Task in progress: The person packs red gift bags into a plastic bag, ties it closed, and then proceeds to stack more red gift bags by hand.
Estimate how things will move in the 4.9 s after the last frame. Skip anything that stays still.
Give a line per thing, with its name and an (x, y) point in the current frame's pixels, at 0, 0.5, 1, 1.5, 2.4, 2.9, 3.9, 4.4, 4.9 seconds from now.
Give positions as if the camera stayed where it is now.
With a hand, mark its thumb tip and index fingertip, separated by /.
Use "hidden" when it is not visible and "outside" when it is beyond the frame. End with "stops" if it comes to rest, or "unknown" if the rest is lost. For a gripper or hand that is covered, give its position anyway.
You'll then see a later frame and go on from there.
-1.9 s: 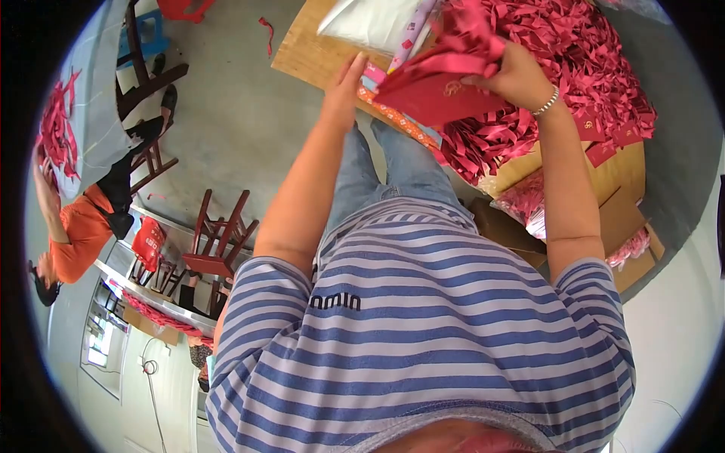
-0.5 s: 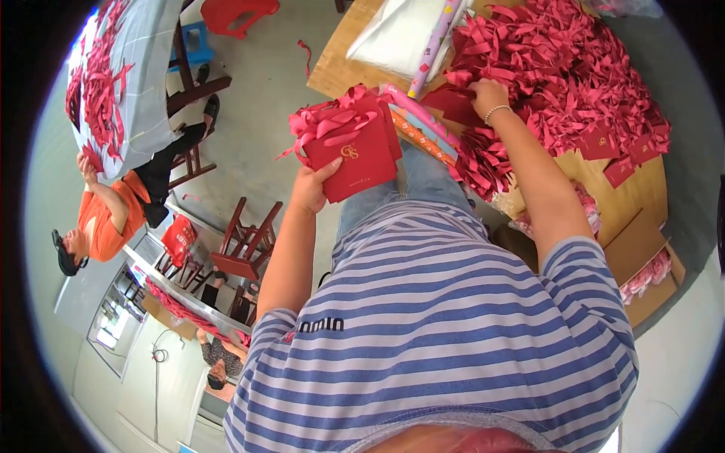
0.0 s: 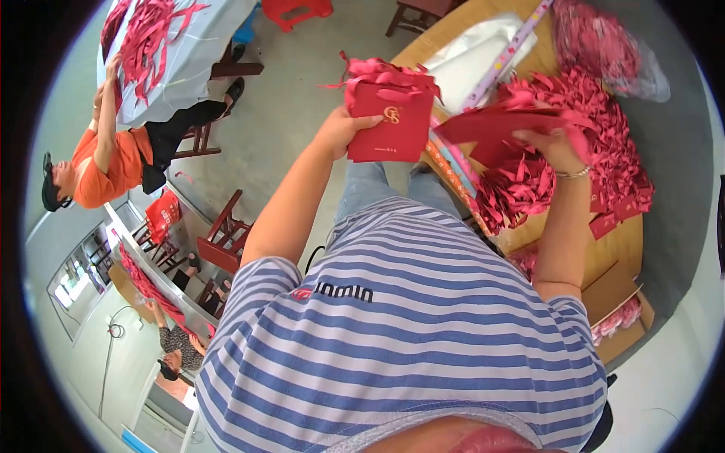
stack of red gift bags: (389, 113) (249, 89) (193, 47) outside outside outside hidden hidden hidden
few red gift bags: hidden hidden hidden hidden hidden hidden (497, 172) (497, 172) (516, 169)
left hand: (380, 118)/(379, 108) (213, 78)/(240, 76) (166, 78)/(181, 59) outside outside outside unknown
right hand: (512, 132)/(510, 113) (276, 76)/(267, 55) (214, 13)/(243, 1) outside unknown

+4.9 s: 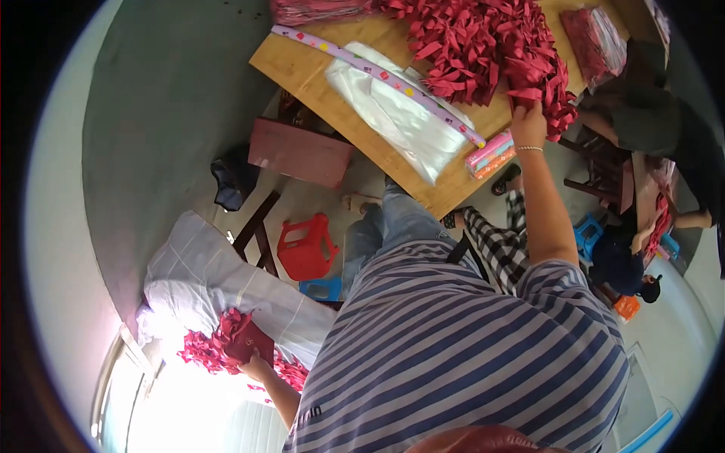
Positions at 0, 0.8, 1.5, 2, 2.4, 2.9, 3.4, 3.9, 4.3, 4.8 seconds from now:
stack of red gift bags: (246, 339) (235, 344) (232, 354) (230, 359) (243, 365) (241, 362) (237, 360) (238, 370) (240, 350) (243, 368)
few red gift bags: (528, 96) (240, 309) hidden hidden hidden hidden hidden hidden hidden hidden
left hand: (251, 348)/(238, 362) (247, 354)/(239, 356) (240, 356)/(234, 354) (246, 360)/(225, 360) (256, 374)/(248, 386) (250, 357)/(245, 379) (248, 355)/(244, 370) (253, 354)/(248, 368) (251, 349)/(244, 368) (254, 360)/(258, 375)
right hand: (520, 106)/(531, 98) (230, 328)/(227, 319) (232, 357)/(235, 348) (222, 367)/(213, 353) (226, 353)/(223, 348) (228, 359)/(222, 352) (211, 362)/(217, 354) (264, 378)/(246, 386) (212, 346)/(218, 337) (226, 373)/(217, 365)

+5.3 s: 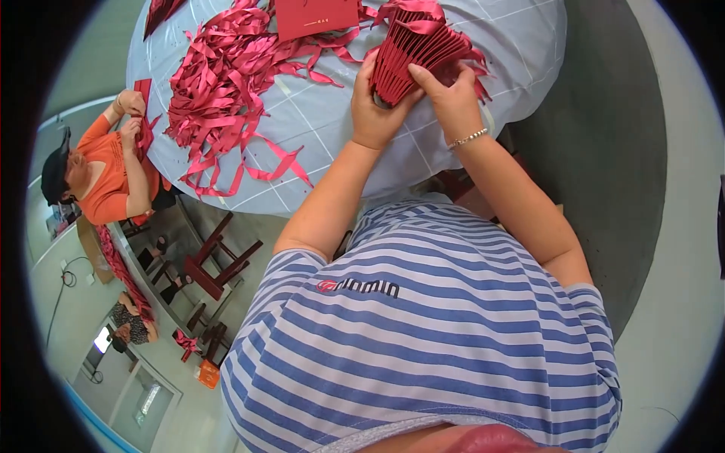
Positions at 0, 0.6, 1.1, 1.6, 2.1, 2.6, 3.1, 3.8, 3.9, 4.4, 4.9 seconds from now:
stack of red gift bags: (417, 54) (430, 62) (418, 65) (396, 59) (381, 55) (371, 56) (369, 51) (369, 49) (369, 48) (355, 46) (363, 46)
left hand: (418, 91)/(380, 57) (402, 77)/(395, 59) (395, 73)/(390, 56) (393, 74)/(388, 54) (393, 74)/(387, 52) (394, 75)/(385, 52) (400, 82)/(388, 54) (399, 85)/(384, 53) (398, 85)/(382, 51) (401, 87)/(384, 53) (405, 91)/(384, 53)
right hand: (409, 69)/(444, 62) (428, 77)/(445, 59) (427, 85)/(474, 63) (418, 86)/(425, 47) (415, 83)/(412, 48) (417, 87)/(425, 62) (410, 76)/(407, 43) (417, 72)/(429, 59) (416, 72)/(430, 59) (402, 72)/(403, 31) (398, 73)/(391, 37)

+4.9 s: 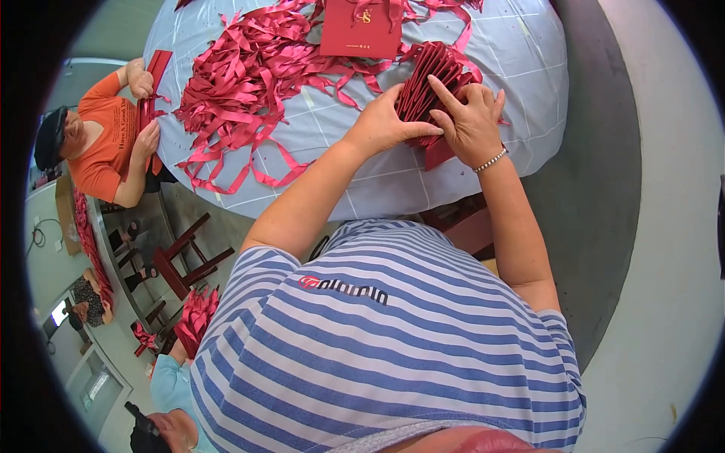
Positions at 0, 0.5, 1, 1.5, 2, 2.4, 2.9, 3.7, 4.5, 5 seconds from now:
stack of red gift bags: (437, 95) (442, 98) (459, 96) (470, 85) (469, 34) (472, 42) (478, 100) (510, 207) stops
left hand: (434, 133)/(417, 93) (425, 107)/(408, 85) (455, 161)/(434, 94) (438, 89)/(433, 57) (449, 35)/(443, 28) (451, 48)/(418, 32) (453, 118)/(423, 84) (455, 340)/(468, 335) (456, 356)/(459, 353) (451, 362)/(468, 362)
right hand: (429, 115)/(431, 82) (435, 115)/(449, 95) (453, 107)/(453, 95) (488, 142)/(529, 110) (476, 230)/(485, 220) (442, 268)/(446, 264) (423, 299)/(425, 298) (427, 336)/(425, 360) (443, 338)/(442, 362) (439, 341)/(442, 353)

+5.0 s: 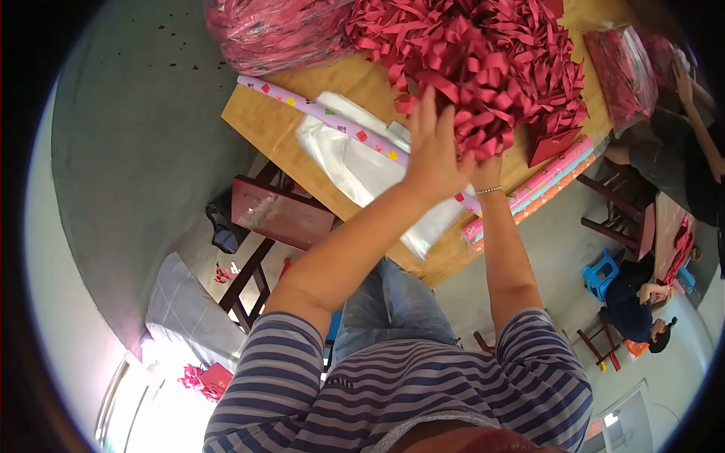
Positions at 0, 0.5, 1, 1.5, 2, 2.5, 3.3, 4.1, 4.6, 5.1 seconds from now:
thick stack of red gift bags: (473, 104) (478, 114) (504, 116) (497, 168) (505, 154) (478, 250) outside outside outside outside
left hand: (470, 152)/(448, 102) (484, 141)/(451, 104) (521, 166)/(490, 129) (529, 217)/(467, 163) (502, 189)/(478, 126) (459, 333)/(424, 250) outside outside outside outside
right hand: (456, 151)/(481, 122) (462, 149)/(473, 131) (470, 167)/(480, 151) (495, 211)/(494, 201) (502, 171)/(507, 150) (466, 303)/(482, 258) outside outside/(248, 448) outside/(253, 444) outside/(261, 446)

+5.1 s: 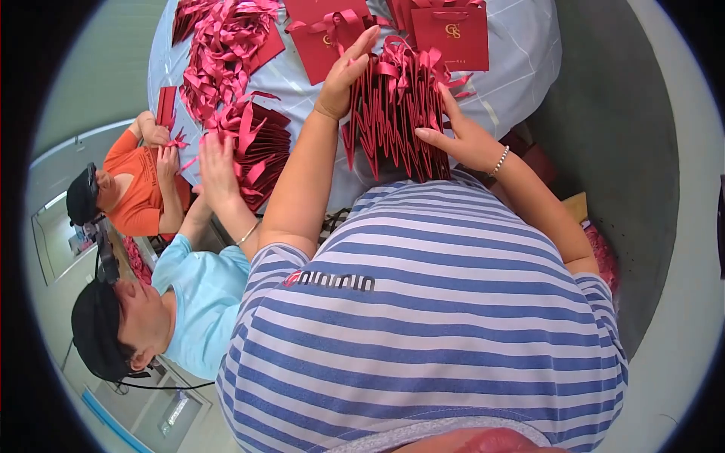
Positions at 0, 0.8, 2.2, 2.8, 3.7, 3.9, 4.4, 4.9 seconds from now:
thick stack of red gift bags: (399, 113) (399, 119) (412, 127) (441, 127) (425, 135) (411, 142) (398, 131) (380, 116)
left hand: (369, 60)/(374, 30) (402, 87)/(415, 74) (415, 52)/(412, 65) (421, 131)/(428, 112) (412, 155)/(405, 121) (411, 154)/(404, 113) (389, 145)/(393, 110) (385, 146)/(386, 111)
right hand: (418, 137)/(436, 84) (414, 143)/(437, 81) (399, 126)/(445, 68) (471, 138)/(481, 78) (460, 176)/(456, 105) (434, 218)/(437, 111) (403, 149)/(405, 66) (409, 96)/(406, 50)

